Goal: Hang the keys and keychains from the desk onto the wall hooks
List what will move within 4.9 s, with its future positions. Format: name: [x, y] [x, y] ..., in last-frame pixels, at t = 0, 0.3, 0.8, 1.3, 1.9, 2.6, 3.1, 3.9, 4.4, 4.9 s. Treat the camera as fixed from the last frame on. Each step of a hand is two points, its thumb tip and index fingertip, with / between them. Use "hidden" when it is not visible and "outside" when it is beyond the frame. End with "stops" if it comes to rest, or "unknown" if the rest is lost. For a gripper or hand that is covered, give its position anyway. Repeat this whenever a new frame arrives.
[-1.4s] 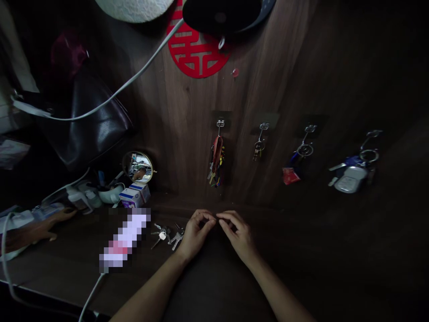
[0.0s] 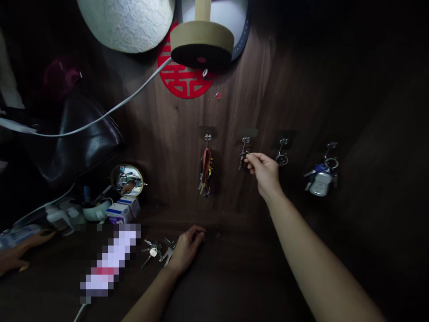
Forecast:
small bunch of brass-toned keys: [218, 234] [218, 234] [218, 234] [218, 234] [218, 234] [210, 238] [208, 234] stops
left hand: [204, 233]/[206, 234] [203, 233]/[206, 234] [203, 234]/[206, 234] [203, 234]/[207, 235] [202, 235]/[206, 236] [206, 242]/[208, 231] [204, 234]/[205, 243] [202, 230]/[203, 244] [203, 231]/[205, 242] [202, 228]/[202, 242]
right hand: [249, 156]/[248, 158] [245, 164]/[246, 165] [239, 196]/[239, 197] [224, 221]/[225, 225] [221, 230]/[221, 228] [212, 229]/[211, 233] [213, 226]/[211, 228] [215, 230]/[209, 228] [212, 230]/[210, 232] [216, 227]/[215, 228]

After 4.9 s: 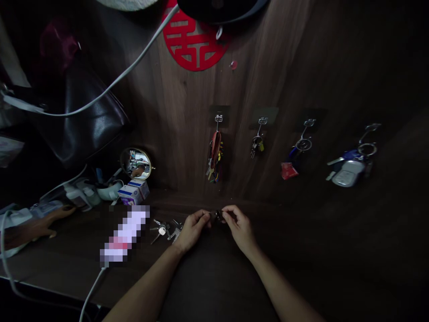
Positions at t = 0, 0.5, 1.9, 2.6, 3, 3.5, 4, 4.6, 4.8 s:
small bunch of brass-toned keys: [217, 216] [218, 215] [216, 217] [215, 218] [228, 209] [259, 151] stops
left hand: [209, 212]/[210, 225] [209, 213]/[213, 218] [212, 216]/[213, 219] [211, 214]/[212, 217] stops
right hand: [224, 212]/[223, 213] [226, 209]/[225, 209] [221, 213]/[218, 216] [219, 215]/[217, 218] [232, 205]/[230, 208] [266, 147]/[264, 150] [264, 136]/[264, 140] [262, 169]/[261, 168] [249, 192]/[248, 191]

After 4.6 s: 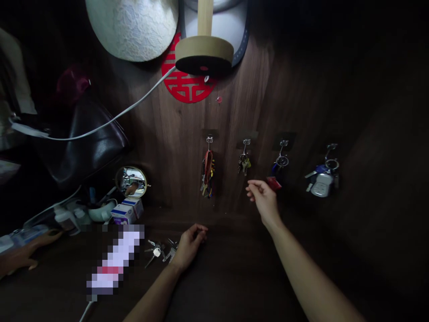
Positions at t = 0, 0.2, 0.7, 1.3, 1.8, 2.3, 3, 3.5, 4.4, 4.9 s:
bunch of flat silver keys: [170, 252] [170, 252] [170, 252] [173, 254] [176, 256] [207, 235] [209, 230] [212, 232] [212, 235] [212, 239]
left hand: [206, 231]/[207, 231] [206, 231]/[207, 231] [206, 235]/[209, 235] [193, 246]/[201, 241] [175, 244]/[178, 248] [205, 228]/[203, 232] [212, 233]/[209, 227] [209, 228]/[209, 234] [209, 229]/[211, 239] [212, 232]/[211, 239]
right hand: [249, 184]/[248, 183] [240, 206]/[239, 205] [224, 231]/[222, 232] [222, 234]/[219, 235] [220, 235]/[217, 237] [219, 233]/[215, 232] [218, 234]/[211, 230] [219, 230]/[216, 229] [217, 233]/[213, 232] [215, 236]/[215, 242]

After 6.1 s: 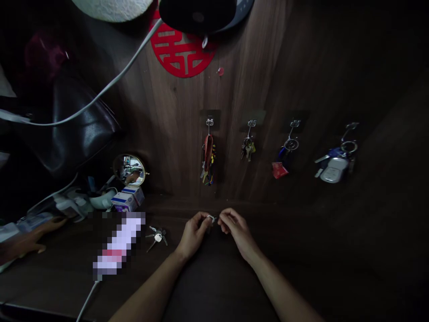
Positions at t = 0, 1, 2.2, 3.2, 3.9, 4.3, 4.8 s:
bunch of flat silver keys: [213, 220] [248, 172] [251, 148] stops
fanned silver key bunch with a round-headed key: [158, 236] [158, 236] [158, 236] [158, 236] [157, 235] [164, 236] [197, 224]
left hand: [211, 219]/[212, 221] [212, 217]/[212, 216] [210, 217]/[210, 215] [205, 216]/[206, 214] [158, 238]/[163, 234] [167, 225]/[168, 228] [197, 207]/[198, 216]
right hand: [220, 214]/[220, 219] [252, 167]/[250, 169] [253, 168]/[251, 166] [223, 221]/[220, 222] [220, 223]/[218, 224] [220, 223]/[217, 224] [220, 220]/[217, 220]

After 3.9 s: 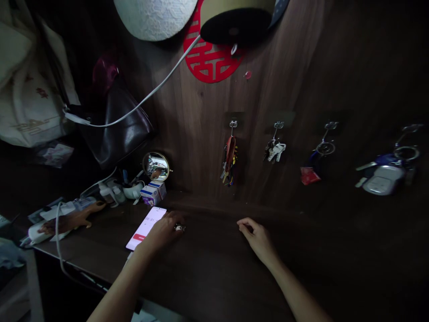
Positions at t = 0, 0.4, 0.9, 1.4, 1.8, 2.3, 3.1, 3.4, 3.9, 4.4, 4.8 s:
fanned silver key bunch with a round-headed key: [179, 227] [185, 229] [216, 222] [226, 226] [235, 220] [235, 222] [232, 223] [234, 221] [233, 221] [235, 223] [240, 222]
left hand: [180, 229]/[184, 227] [188, 219]/[189, 222] [217, 206]/[217, 215] [225, 212]/[225, 219] [233, 221]/[234, 220] [235, 222]/[235, 225] [233, 224]/[233, 222] [231, 221]/[234, 218] [229, 219]/[230, 222] [232, 223]/[234, 227] [227, 219]/[229, 218]
right hand: [240, 224]/[237, 225] [240, 224]/[237, 226] [240, 222]/[237, 221] [232, 226]/[230, 216] [241, 218]/[237, 219] [240, 217]/[237, 220] [237, 222]/[235, 225] [240, 220]/[238, 223] [241, 218]/[237, 220] [240, 221]/[235, 222] [250, 216]/[246, 218]

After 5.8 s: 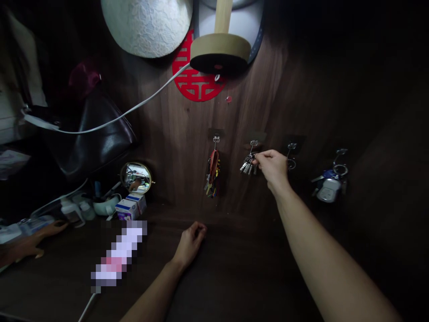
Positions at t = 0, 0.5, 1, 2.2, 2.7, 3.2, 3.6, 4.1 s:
left hand: [205, 229]/[206, 232] [203, 228]/[205, 232] [203, 232]/[205, 235] [214, 277]/[214, 285] [170, 243]/[163, 202] [174, 219]/[174, 193] [220, 176]/[207, 162] [220, 166]/[218, 165]
right hand: [256, 156]/[256, 156] [251, 160]/[254, 161] [246, 208]/[244, 205] [237, 285]/[231, 281] [329, 264]/[296, 205] [289, 233]/[271, 200] [235, 257]/[225, 252] [244, 189]/[231, 180]

